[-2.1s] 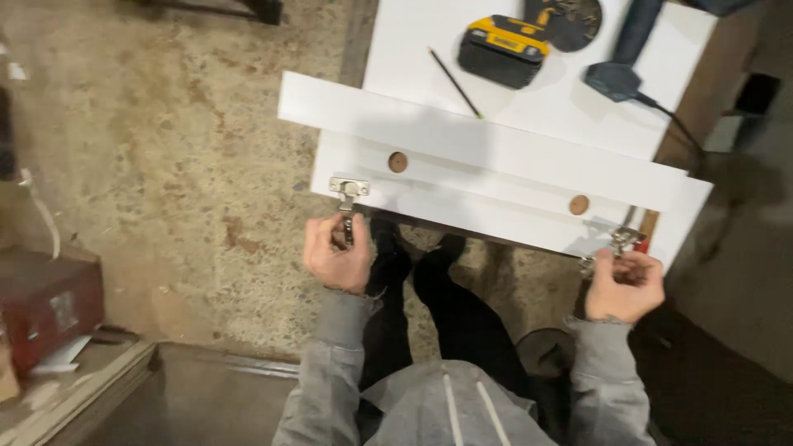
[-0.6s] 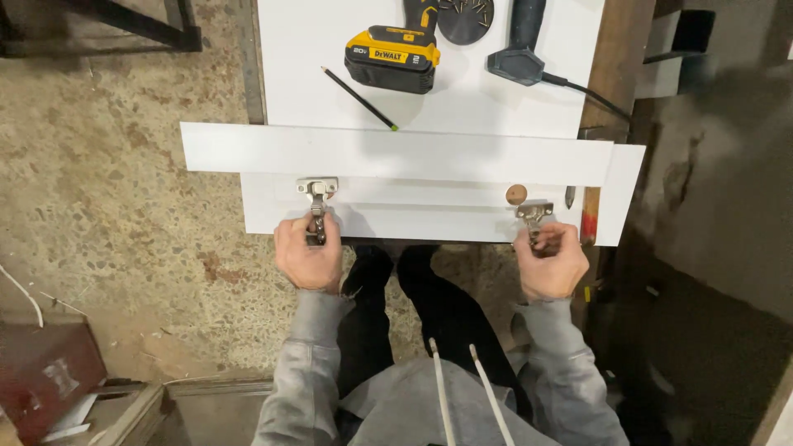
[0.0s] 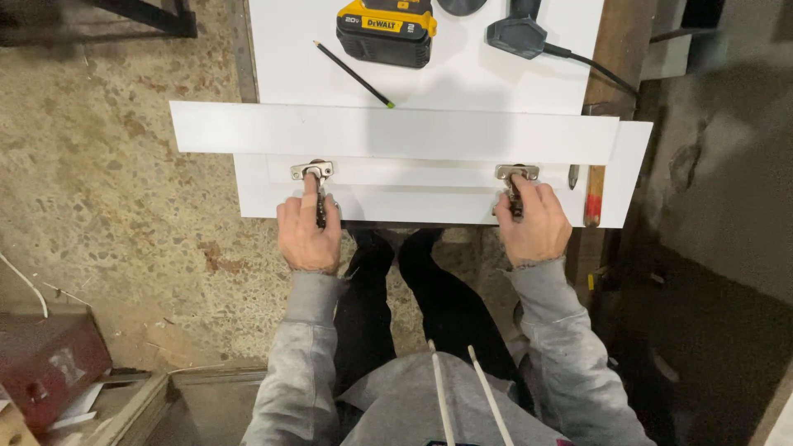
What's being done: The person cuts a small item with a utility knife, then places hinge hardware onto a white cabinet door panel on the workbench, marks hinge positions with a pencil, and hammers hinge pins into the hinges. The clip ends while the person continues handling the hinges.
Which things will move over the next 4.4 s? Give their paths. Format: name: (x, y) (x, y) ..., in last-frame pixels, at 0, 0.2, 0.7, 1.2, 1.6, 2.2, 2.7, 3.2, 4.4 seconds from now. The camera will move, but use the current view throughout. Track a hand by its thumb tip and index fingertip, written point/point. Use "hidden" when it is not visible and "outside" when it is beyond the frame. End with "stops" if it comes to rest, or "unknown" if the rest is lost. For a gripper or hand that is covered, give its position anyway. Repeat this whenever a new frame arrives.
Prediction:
silver cabinet hinge: (316, 183) (317, 185) (320, 178) (323, 180) (322, 184) (323, 178) (323, 176) (323, 180) (353, 246)
silver cabinet hinge: (515, 186) (516, 185) (515, 184) (516, 187) (512, 191) (513, 189) (512, 188) (513, 192) (550, 283)
left hand: (328, 198)/(309, 176) (333, 199)/(317, 171) (332, 195)/(321, 162) (334, 205)/(322, 166) (330, 204)/(322, 173) (330, 201)/(319, 169) (326, 197)/(320, 168) (328, 195)/(321, 169) (349, 263)/(347, 238)
right hand: (502, 196)/(517, 178) (504, 196)/(516, 174) (501, 199)/(513, 174) (505, 205)/(514, 178) (511, 213)/(513, 182) (497, 206)/(511, 181) (498, 207)/(511, 183) (498, 203)/(513, 183) (539, 290)/(551, 279)

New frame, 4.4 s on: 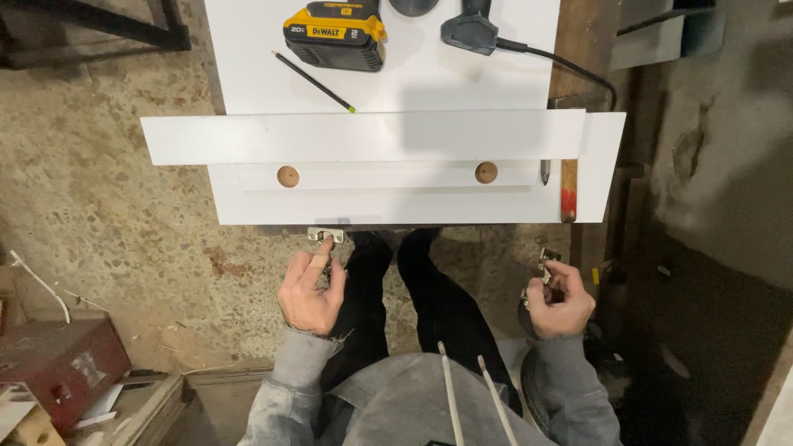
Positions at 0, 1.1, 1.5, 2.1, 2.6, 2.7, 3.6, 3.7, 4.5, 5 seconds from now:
silver cabinet hinge: (326, 244) (226, 44) (247, 29) (247, 29) (247, 29) (247, 29) (247, 29) (247, 29) (247, 29) hidden
silver cabinet hinge: (545, 270) (427, 19) outside outside outside outside outside outside hidden hidden
steel center punch: (545, 171) (545, 171) (545, 171) (545, 171) (549, 154) (548, 164) (497, 120) (506, 116) (500, 87) (500, 82)
left hand: (335, 261)/(329, 237) (262, 62)/(255, 45) (246, 132)/(228, 109) (337, 273)/(331, 253) (358, 270)/(353, 248) (369, 268)/(366, 247) (494, 128)/(491, 118) (501, 122)/(498, 113) (493, 91)/(493, 76) (492, 85)/(492, 71)
right hand: (535, 278)/(548, 266) (427, 48)/(431, 33) (467, 133)/(478, 119) (494, 246)/(498, 239) (547, 165)/(559, 167) (538, 185)/(553, 190) (592, 179)/(621, 160) (587, 166)/(630, 140) (579, 148)/(622, 118) (578, 145)/(625, 116)

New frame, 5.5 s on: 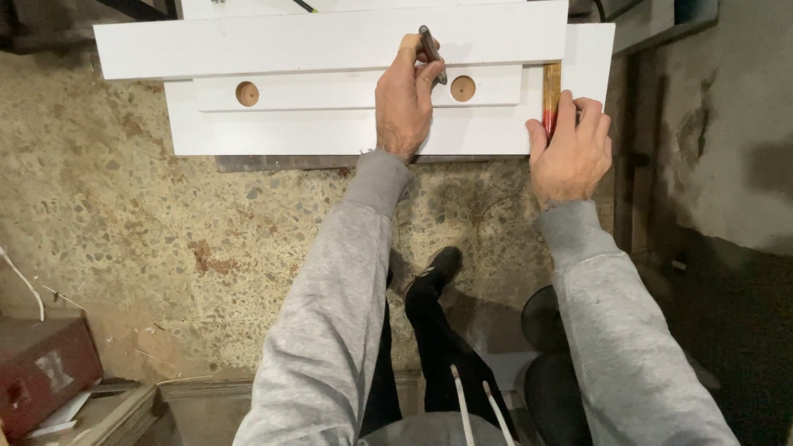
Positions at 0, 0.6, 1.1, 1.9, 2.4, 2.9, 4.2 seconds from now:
steel center punch: (434, 53) (435, 53) (442, 54) (444, 64) (444, 70) (445, 73) (468, 52)
hammer with red-tipped wooden handle: (551, 89) (552, 90) (563, 85) (643, 44) (482, 97) (502, 93) (573, 260)
left hand: (435, 59)/(434, 46) (437, 62)/(434, 45) (442, 71)/(437, 53) (446, 78)/(444, 51) (444, 81)/(444, 61) (439, 82)/(446, 60) (466, 64)/(466, 55)
right hand: (527, 125)/(569, 92) (528, 125)/(571, 92) (557, 114)/(581, 105) (639, 98)/(638, 78) (512, 155)/(524, 106) (526, 158)/(542, 114) (561, 298)/(573, 275)

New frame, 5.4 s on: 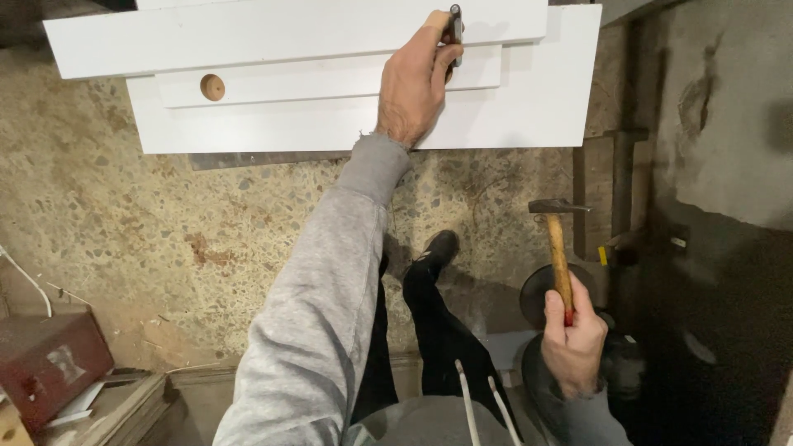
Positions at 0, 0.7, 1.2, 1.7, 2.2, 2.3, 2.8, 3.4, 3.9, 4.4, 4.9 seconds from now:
steel center punch: (456, 31) (467, 41) (462, 34) (456, 35) (454, 41) (454, 42) (459, 41) (458, 40) (463, 31) (463, 42) (444, 46)
hammer with red-tipped wooden handle: (558, 254) (571, 229) (568, 212) (562, 222) (559, 230) (558, 230) (557, 217) (556, 214) (579, 144) (554, 57) (613, 164)
left hand: (457, 44)/(453, 23) (465, 57)/(463, 34) (463, 49)/(462, 5) (457, 49)/(455, 11) (460, 50)/(456, 16) (461, 52)/(458, 17) (462, 54)/(461, 15) (461, 54)/(459, 11) (464, 52)/(460, 16) (458, 54)/(460, 31) (450, 64)/(447, 41)
right hand: (552, 291)/(564, 270) (560, 270)/(576, 246) (557, 257)/(570, 231) (554, 266)/(569, 241) (552, 272)/(566, 247) (550, 271)/(564, 247) (549, 262)/(563, 237) (548, 258)/(561, 233) (564, 201)/(583, 175) (554, 125)/(573, 84) (592, 226)/(613, 190)

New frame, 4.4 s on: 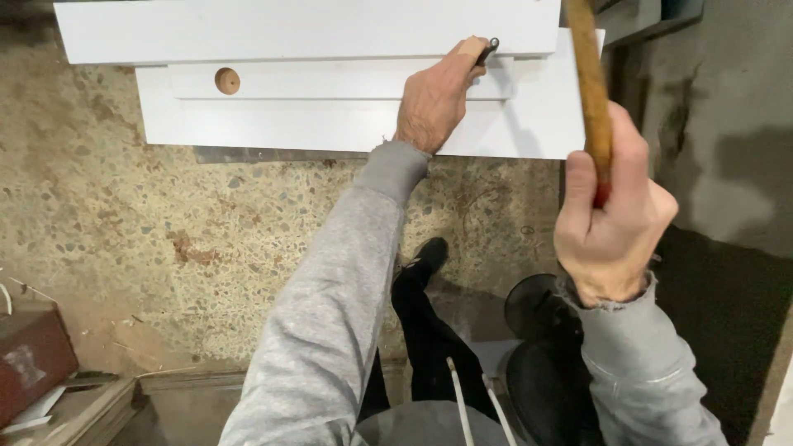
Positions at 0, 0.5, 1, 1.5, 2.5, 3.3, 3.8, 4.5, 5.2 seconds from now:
steel center punch: (486, 53) (466, 56) (164, 156) (159, 75) (161, 51) (157, 59) (166, 69) (159, 62) (157, 53)
hammer with red-tipped wooden handle: (591, 81) (634, 186) (486, 325) (362, 335) (366, 330) (360, 330) (360, 332) (354, 326) (161, 152)
left hand: (480, 65)/(484, 43) (471, 74)/(470, 52) (178, 159)/(175, 148) (154, 85)/(159, 78) (170, 64)/(138, 18) (157, 62)/(149, 51) (152, 59)/(158, 55) (161, 64)/(151, 54) (171, 72)/(138, 37)
right hand: (585, 147)/(608, 109) (611, 244)/(632, 210) (485, 359)/(497, 337) (354, 370)/(372, 349) (357, 363)/(374, 342) (352, 363)/(369, 342) (352, 365)/(367, 344) (347, 359)/(364, 338) (188, 218)/(189, 177)

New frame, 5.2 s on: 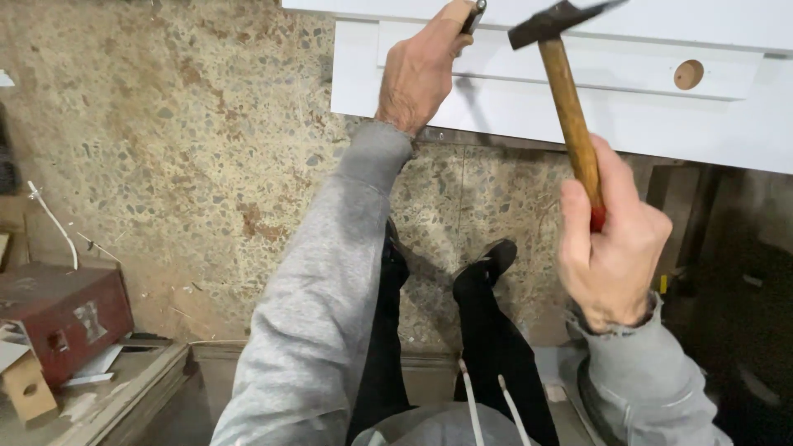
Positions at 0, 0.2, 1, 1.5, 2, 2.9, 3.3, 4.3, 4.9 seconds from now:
steel center punch: (473, 17) (469, 21) (431, 2) (438, 11) (436, 9) (434, 11) (434, 14) (435, 20) (444, 26)
hammer with red-tipped wooden handle: (570, 109) (549, 74) (613, 231) (557, 283) (554, 283) (553, 283) (551, 284) (552, 279) (527, 87)
left hand: (469, 39)/outside (460, 35)/(460, 11) (430, 18)/outside (438, 25)/(431, 2) (435, 26)/outside (433, 25)/outside (434, 25)/outside (434, 35)/outside (437, 44)/(436, 15)
right hand: (575, 176)/(597, 136) (555, 133)/(574, 92) (600, 275)/(617, 249) (555, 320)/(565, 297) (554, 319)/(563, 298) (553, 318)/(563, 295) (551, 319)/(560, 298) (553, 316)/(563, 293) (548, 153)/(564, 109)

